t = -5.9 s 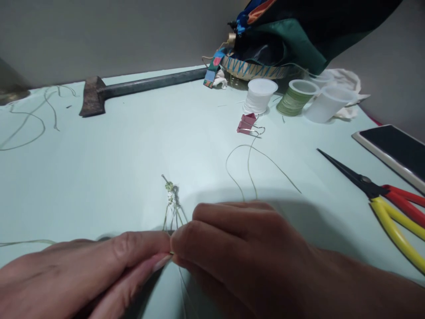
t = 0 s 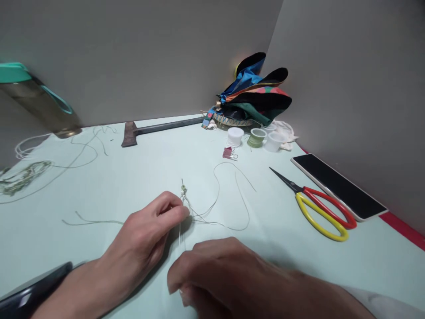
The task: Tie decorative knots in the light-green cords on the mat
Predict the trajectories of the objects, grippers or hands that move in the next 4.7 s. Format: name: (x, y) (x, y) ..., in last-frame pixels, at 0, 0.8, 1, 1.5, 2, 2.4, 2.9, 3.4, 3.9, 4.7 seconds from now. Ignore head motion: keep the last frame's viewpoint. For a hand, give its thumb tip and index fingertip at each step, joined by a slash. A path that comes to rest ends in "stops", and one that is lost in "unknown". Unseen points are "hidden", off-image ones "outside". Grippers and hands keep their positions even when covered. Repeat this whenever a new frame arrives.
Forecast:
knotted light-green and white cords: (187, 206) (169, 216) (181, 204) (178, 200) (180, 197) (180, 199) stops
right hand: (206, 285)/(180, 289) (174, 205)/(180, 192) (170, 140)/(173, 128) (178, 214)/(172, 211) (181, 210)/(181, 218) (179, 212)/(182, 224) (185, 210)/(182, 219) (188, 208)/(185, 221) (188, 208)/(184, 220) (182, 210)/(185, 221)

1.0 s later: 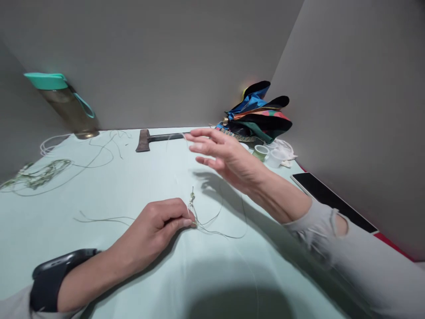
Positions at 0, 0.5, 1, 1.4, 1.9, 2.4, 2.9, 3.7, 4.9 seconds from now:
left hand: (199, 216)/(192, 231) (192, 212)/(187, 228) (196, 212)/(192, 227) (193, 206)/(187, 206) (197, 214)/(192, 209) (194, 215)/(204, 213) (184, 215)/(206, 213) unknown
right hand: (193, 152)/(195, 142) (192, 218)/(186, 214) (196, 214)/(194, 222) (193, 216)/(194, 227) (197, 214)/(194, 223) (200, 213)/(197, 225) (199, 213)/(196, 224) (195, 214)/(197, 225) (202, 219)/(203, 224)

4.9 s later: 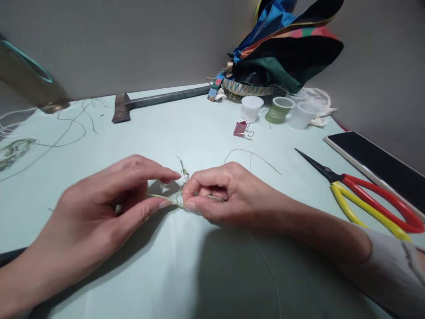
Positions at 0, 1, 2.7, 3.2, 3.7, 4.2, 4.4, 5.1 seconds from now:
left hand: (166, 191)/(175, 182) (180, 204)/(182, 218) (136, 241)/(150, 245) (137, 199)/(142, 209) (127, 168)/(126, 182) (137, 137)/(126, 144) (150, 134)/(142, 132) (142, 140)/(134, 138)
right hand: (190, 206)/(191, 214) (185, 201)/(186, 209) (193, 213)/(201, 230) (209, 216)/(217, 229) (208, 220)/(217, 227) (215, 220)/(223, 222) (220, 221)/(224, 218) (193, 219)/(208, 234)

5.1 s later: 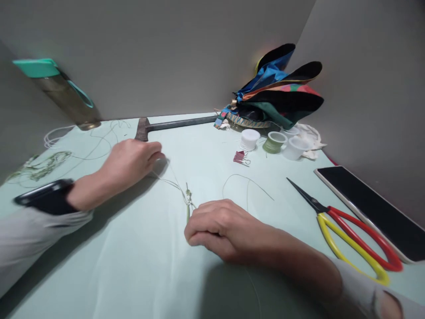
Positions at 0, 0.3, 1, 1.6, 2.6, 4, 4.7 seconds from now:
right hand: (193, 235)/(205, 249) (190, 237)/(192, 249) (187, 235)/(191, 244) (203, 216)/(194, 220) (224, 224)/(221, 235) (227, 233)/(224, 234) (218, 251)/(211, 256)

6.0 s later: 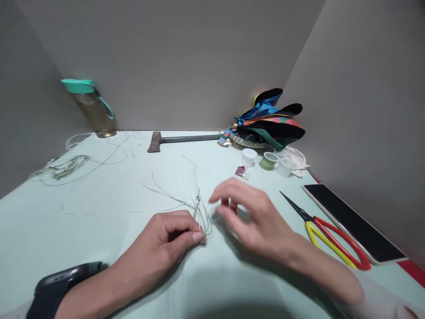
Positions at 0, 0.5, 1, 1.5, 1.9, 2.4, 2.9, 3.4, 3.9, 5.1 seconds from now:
left hand: (203, 231)/(199, 253) (201, 229)/(196, 252) (201, 227)/(193, 247) (203, 226)/(194, 245) (204, 228)/(200, 246) (206, 230)/(204, 249) (206, 230)/(203, 249) (204, 224)/(201, 235) (200, 229)/(195, 239) (192, 228)/(177, 250)
right hand: (219, 204)/(209, 203) (205, 231)/(202, 235) (210, 230)/(206, 243) (205, 224)/(199, 234) (209, 233)/(207, 242) (215, 225)/(207, 229) (221, 229)/(230, 248) (251, 219)/(268, 232) (254, 191)/(259, 203) (222, 162)/(224, 154)

